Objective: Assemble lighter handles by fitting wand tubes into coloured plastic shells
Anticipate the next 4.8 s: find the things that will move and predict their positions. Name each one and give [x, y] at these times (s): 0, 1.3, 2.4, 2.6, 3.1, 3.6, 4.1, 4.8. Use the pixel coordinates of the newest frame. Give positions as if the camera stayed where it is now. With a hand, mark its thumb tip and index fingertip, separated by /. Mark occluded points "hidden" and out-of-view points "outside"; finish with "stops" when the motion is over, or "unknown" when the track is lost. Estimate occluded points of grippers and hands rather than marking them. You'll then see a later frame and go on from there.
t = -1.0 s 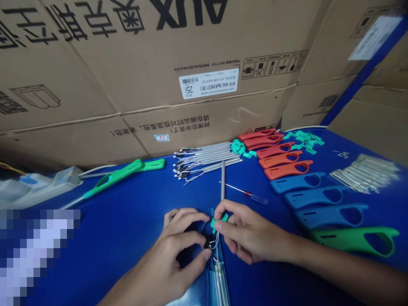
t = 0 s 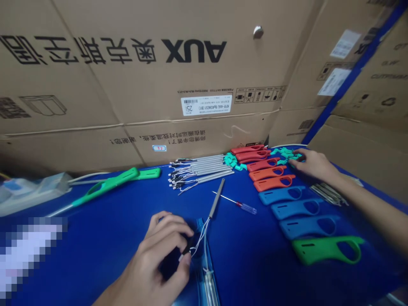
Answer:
metal wand tube with wires: [217, 198] [220, 223] [234, 246] [235, 240] [241, 213] [211, 181] [214, 179] [214, 179]
clear lighter fuel tank: [210, 290] [205, 269] [189, 251] [192, 256] [189, 257] [188, 256] [192, 241] [188, 231]
left hand: [185, 253]/[187, 259] [200, 254]/[203, 247] [202, 245]/[206, 249] [207, 249]/[207, 262] [204, 249]/[205, 255] [203, 251]/[203, 258] [198, 245]/[203, 221] [190, 231]/[192, 211]
right hand: [286, 156]/[288, 158] [209, 225]/[217, 239] [199, 241]/[206, 246] [204, 225]/[208, 237] [204, 207]/[210, 214] [205, 185]/[198, 184] [201, 193]/[197, 195] [196, 247]/[195, 227]

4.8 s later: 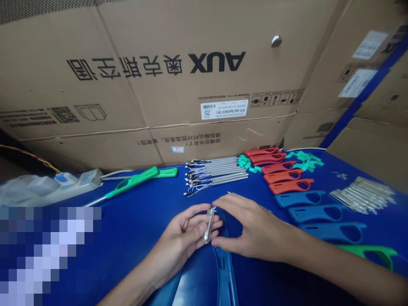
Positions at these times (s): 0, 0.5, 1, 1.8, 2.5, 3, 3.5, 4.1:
clear lighter fuel tank: [209, 225] [209, 224] [209, 225] [209, 226] [218, 233] [404, 196] [382, 197] hidden
blue upper shell half: [166, 292] [166, 292] [166, 292] [166, 292] [166, 292] [179, 262] [187, 243] [190, 248]
left hand: [212, 224]/[212, 207] [211, 224]/[207, 203] [213, 224]/[209, 206] [212, 223]/[208, 205] [219, 237]/[213, 210] unknown
right hand: [217, 240]/[216, 222] [211, 239]/[213, 213] [214, 240]/[214, 224] [213, 240]/[214, 217] [218, 242]/[214, 249] [385, 192]/[391, 190] [378, 194]/[378, 197] [245, 245]/[239, 235]

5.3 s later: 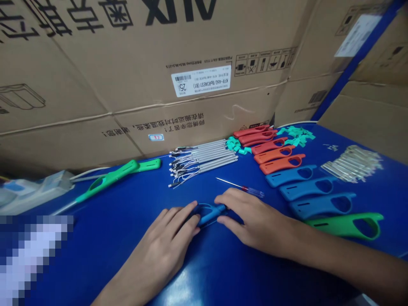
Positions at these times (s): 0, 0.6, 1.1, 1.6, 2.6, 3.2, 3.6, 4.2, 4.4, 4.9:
blue lower shell half: [200, 222] [194, 227] [193, 226] [192, 227] [191, 227] [193, 213] [202, 205] [280, 170] [299, 168] [292, 177]
blue upper shell half: [200, 214] [194, 222] [193, 221] [192, 222] [191, 222] [192, 208] [202, 200] [283, 164] [299, 163] [294, 173]
left hand: [193, 231]/[200, 219] [197, 233]/[198, 209] [195, 231]/[197, 214] [191, 231]/[189, 221] [193, 239]/[192, 216] [185, 221]/[189, 213] [184, 223]/[187, 206] [192, 249]/[204, 226] [193, 246]/[207, 230] [197, 240]/[209, 231]
right hand: [222, 218]/[214, 207] [226, 219]/[220, 218] [227, 216]/[221, 220] [227, 217]/[220, 218] [228, 216]/[218, 217] [229, 209]/[219, 196] [236, 192]/[227, 191] [304, 152]/[301, 150] [322, 155]/[321, 155] [307, 162]/[306, 165]

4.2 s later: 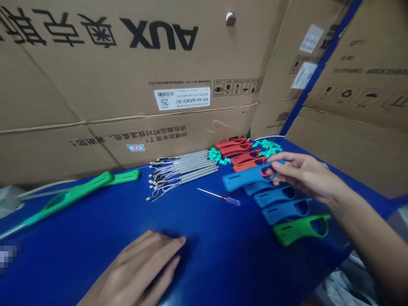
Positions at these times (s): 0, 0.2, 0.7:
blue lower shell half: [251, 180] [268, 177] [263, 186]
blue upper shell half: [250, 176] [267, 174] [262, 182]
left hand: [168, 266]/[181, 239] [169, 263]/[184, 244] [173, 256]/[186, 244]
right hand: [268, 165]/[268, 162] [284, 167]/[284, 166] [273, 173]/[275, 175]

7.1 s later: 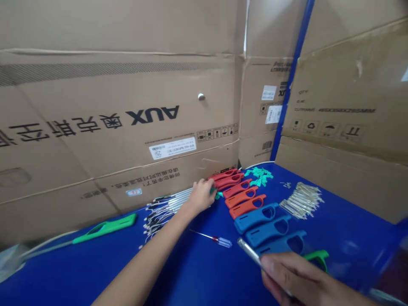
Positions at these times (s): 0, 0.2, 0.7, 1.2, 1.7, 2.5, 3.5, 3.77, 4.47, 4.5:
assembled green wand lighter: hidden [359, 287] [372, 285] [364, 289] [350, 280] [338, 273] [339, 275] [335, 274] [310, 273] [310, 273]
orange handle shell: [240, 197] [240, 197] [246, 193] [242, 184] [243, 186] hidden [234, 191] [234, 191] [237, 189] [237, 189]
left hand: [218, 191]/[216, 183] [224, 192]/[222, 185] [243, 197]/[242, 189] [236, 189]/[235, 182] [236, 191]/[235, 184] [227, 175]/[225, 169] [228, 199]/[227, 193] [223, 202]/[222, 196] [233, 201]/[231, 194] [232, 200]/[231, 194]

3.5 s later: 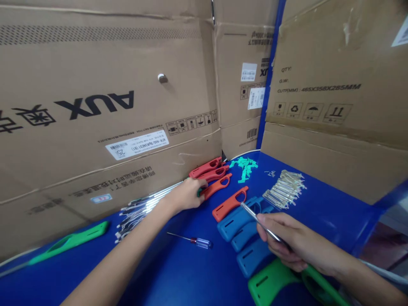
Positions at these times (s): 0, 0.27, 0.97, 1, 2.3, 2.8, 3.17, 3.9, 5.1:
assembled green wand lighter: [314, 278] [310, 277] [285, 275] [285, 275] [266, 264] [266, 262] [267, 262] [262, 258] [267, 264]
orange handle shell: [229, 205] [229, 205] [229, 205] [229, 205] [216, 181] [220, 180] [224, 179] [230, 175] [231, 174]
bunch of red handle shells: [209, 171] [209, 171] [209, 171] [209, 171] [207, 171] [211, 169] [214, 168] [220, 166] [220, 165]
left hand: [208, 196]/[208, 189] [203, 199]/[203, 193] [214, 198]/[212, 190] [213, 197]/[212, 190] [211, 188]/[207, 181] [224, 187]/[213, 166] [228, 185]/[217, 166] [236, 181]/[225, 163] [237, 178]/[225, 162]
right hand: [256, 214]/[263, 239] [252, 214]/[259, 237] [243, 204]/[246, 221] [243, 202]/[246, 220] [240, 196]/[241, 212] stops

